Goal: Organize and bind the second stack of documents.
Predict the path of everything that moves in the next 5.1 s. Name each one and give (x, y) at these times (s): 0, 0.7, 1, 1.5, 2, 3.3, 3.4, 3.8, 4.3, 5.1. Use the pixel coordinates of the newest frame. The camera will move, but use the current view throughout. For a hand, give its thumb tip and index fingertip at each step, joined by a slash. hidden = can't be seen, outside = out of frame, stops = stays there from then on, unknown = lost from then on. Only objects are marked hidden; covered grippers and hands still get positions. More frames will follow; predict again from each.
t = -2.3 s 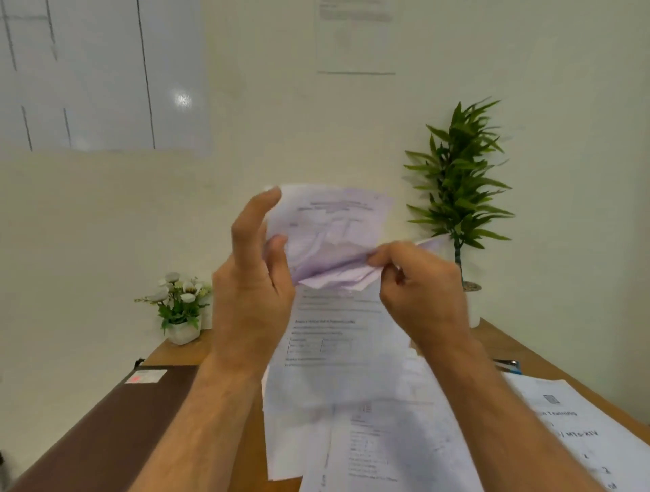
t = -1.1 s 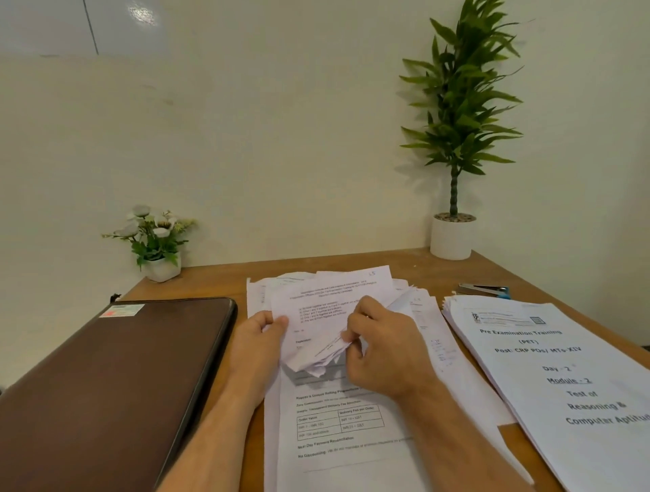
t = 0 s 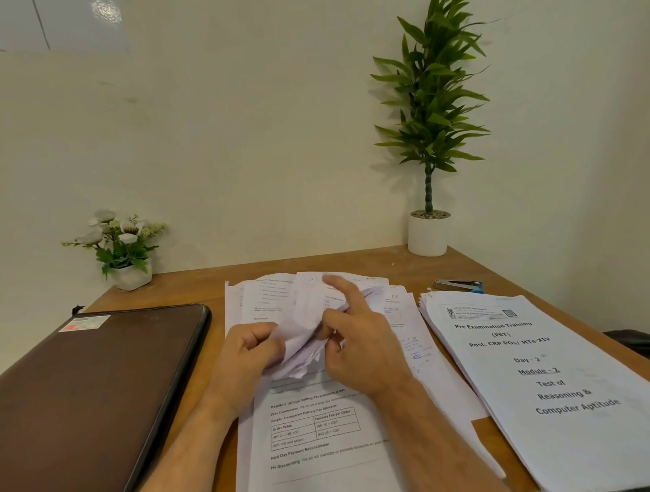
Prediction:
stack of printed documents with a table on the top page: (320, 421) (329, 413) (330, 413) (326, 410) (324, 413) (328, 408) (328, 407) (335, 407) (307, 322) (276, 177)
left hand: (286, 340)/(285, 355) (316, 310)/(308, 296) (272, 318)/(283, 297) (293, 295)/(303, 291) (296, 318)/(298, 300) (378, 331)/(383, 309) (374, 327)/(377, 310) (392, 329)/(393, 298) (192, 165)/(200, 136) outside

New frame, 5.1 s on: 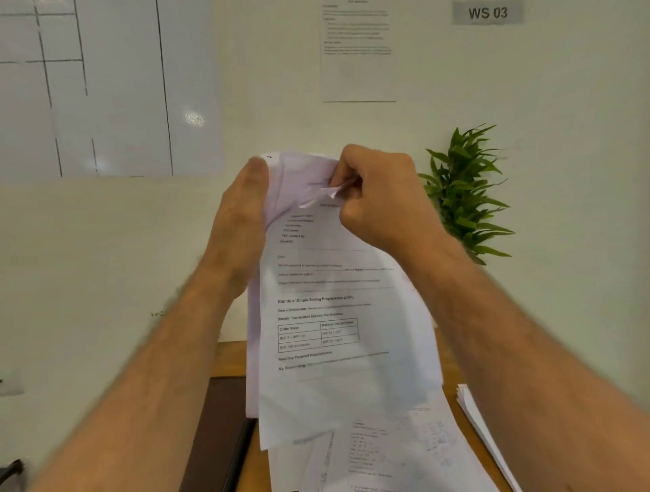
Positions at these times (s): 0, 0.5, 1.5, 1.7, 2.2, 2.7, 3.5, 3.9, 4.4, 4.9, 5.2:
stack of printed documents with a table on the top page: (340, 304) (350, 452) (353, 488) outside (345, 438) (345, 416) (348, 372) (348, 371) (348, 362) (385, 422) (385, 459)
left hand: (266, 155)/(297, 168) (288, 369)/(293, 355) (280, 390)/(293, 384) (279, 397)/(291, 394) (300, 423)/(301, 393) (305, 402)/(309, 381) (310, 383)/(320, 381) (313, 406)/(323, 395) (311, 399)/(315, 378) (348, 461)/(353, 436) (336, 361)/(341, 366)
right hand: (355, 192)/(339, 187) (361, 345)/(353, 295) (385, 418)/(393, 385) (384, 427)/(378, 417) (392, 432)/(385, 410) (385, 413)/(380, 384) (376, 395)/(383, 376) (369, 428)/(382, 406) (368, 427)/(384, 406) (419, 381)/(414, 383) (422, 406)/(417, 410)

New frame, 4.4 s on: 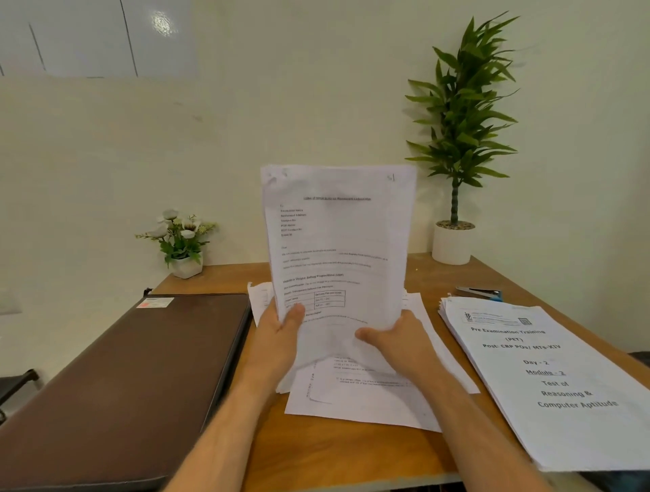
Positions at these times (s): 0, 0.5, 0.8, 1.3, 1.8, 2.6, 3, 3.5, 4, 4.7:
stack of printed documents with a table on the top page: (337, 272) (371, 323) (370, 354) (379, 353) (369, 313) (351, 274) (346, 278) (372, 323) (377, 343) (386, 372)
left hand: (301, 304)/(305, 287) (336, 354)/(341, 336) (325, 271)/(331, 277) (334, 281)/(336, 274) (321, 250)/(321, 241) (318, 266)/(324, 265) (313, 281)/(322, 272) (332, 323)/(342, 313) (330, 290)/(341, 291) (382, 257)/(383, 232)
right hand: (355, 328)/(371, 311) (406, 288)/(401, 290) (407, 310)/(402, 314) (416, 311)/(413, 310) (400, 301)/(397, 285) (368, 291)/(376, 280) (363, 295)/(371, 288) (425, 233)/(413, 257) (425, 260)/(423, 293) (434, 275)/(431, 300)

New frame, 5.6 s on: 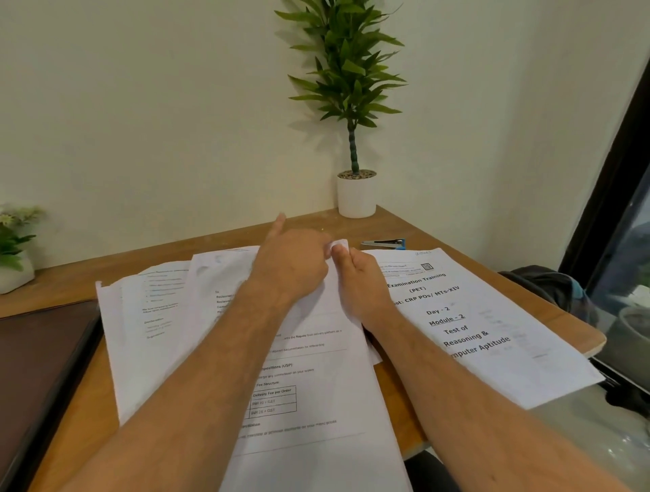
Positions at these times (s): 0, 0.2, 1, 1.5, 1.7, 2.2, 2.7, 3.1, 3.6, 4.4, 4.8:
stack of printed documents with a table on the top page: (295, 365) (298, 364) (309, 380) (307, 380) (307, 381) (304, 372) (304, 373) (304, 377) (307, 380) stops
small blue and silver stapler: (384, 244) (384, 244) (376, 243) (373, 242) (373, 247) (341, 224) (359, 222) (352, 231) (362, 263) (358, 270) (362, 270)
left hand: (318, 244)/(324, 254) (318, 250)/(329, 250) (314, 270)/(326, 263) (318, 267)/(324, 262) (323, 266)/(327, 267) (320, 252)/(324, 256) (320, 254)/(324, 257) (319, 255)/(322, 258) (320, 259)/(325, 260) (326, 261)/(327, 263) (329, 263)/(328, 261)
right hand: (338, 244)/(324, 264) (341, 244)/(338, 272) (356, 236)/(346, 235) (366, 244)/(374, 242) (370, 246)/(376, 247) (343, 219)/(353, 214) (355, 232)/(357, 221) (343, 236)/(350, 227) (337, 270)/(343, 255) (333, 274)/(336, 268) (335, 277)/(339, 269)

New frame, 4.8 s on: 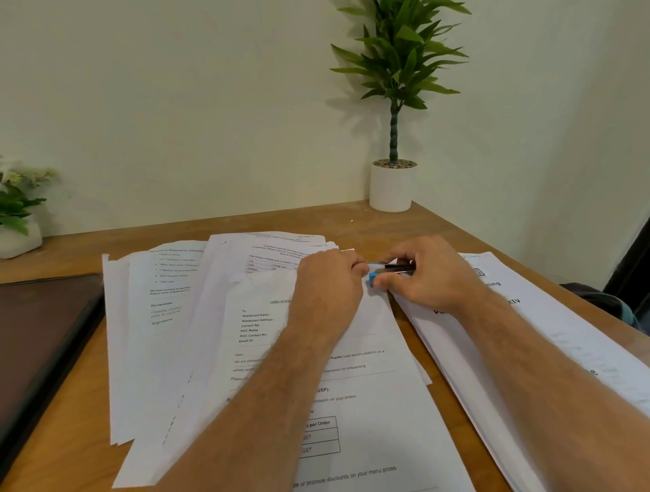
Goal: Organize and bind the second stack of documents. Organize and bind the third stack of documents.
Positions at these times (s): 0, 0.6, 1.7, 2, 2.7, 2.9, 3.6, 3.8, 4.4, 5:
stack of printed documents with a table on the top page: (333, 392) (332, 391) (327, 390) (314, 380) (321, 375) (313, 372) (378, 377) (446, 347) (469, 339) (459, 324)
small blue and silver stapler: (391, 271) (392, 270) (416, 246) (398, 215) (390, 247) (389, 239) stops
bunch of printed math worksheets with pen notes: (244, 274) (244, 274) (244, 274) (244, 274) (244, 274) (244, 274) (244, 274) (244, 274) (244, 274) (282, 359)
left hand: (364, 258)/(360, 257) (362, 258)/(358, 255) (379, 256)/(369, 250) (377, 248)/(363, 239) (351, 249)/(364, 248) (338, 235)/(354, 233) (262, 231)/(250, 217) (297, 270)/(292, 252) (319, 302)/(299, 280) (283, 312)/(269, 305)
right hand: (369, 275)/(373, 266) (367, 276)/(370, 266) (406, 256)/(401, 229) (394, 222)/(389, 207) (382, 219)/(377, 227) (356, 242)/(359, 260) (427, 283)/(417, 270) (483, 275)/(476, 259) (506, 288)/(504, 279) (323, 294)/(303, 274)

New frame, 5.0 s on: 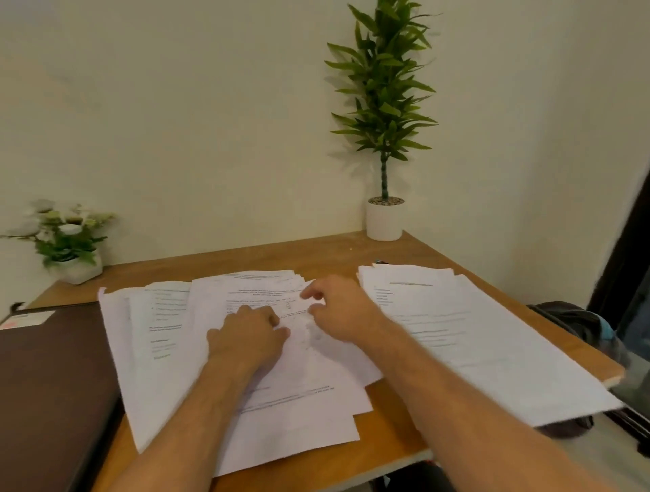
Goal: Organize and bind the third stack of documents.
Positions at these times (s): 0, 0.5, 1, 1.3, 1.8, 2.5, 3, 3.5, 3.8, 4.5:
bunch of printed math worksheets with pen notes: (284, 360) (263, 369) (254, 360) (250, 380) (256, 381) (255, 372) stops
left hand: (285, 321)/(274, 317) (220, 296)/(202, 275) (229, 290)/(237, 288) (203, 288)/(201, 279) (209, 299)/(182, 268) (187, 282)/(190, 275) (197, 287)/(196, 273) (230, 285)/(229, 311) (212, 306)/(186, 287) (197, 308)/(210, 306)
right hand: (315, 307)/(300, 292) (263, 316)/(263, 276) (255, 291)/(242, 282) (260, 331)/(244, 337) (267, 333)/(252, 339) (258, 313)/(239, 282) (247, 316)/(247, 317) (260, 314)/(256, 315) (272, 332)/(271, 329) (253, 316)/(228, 286)

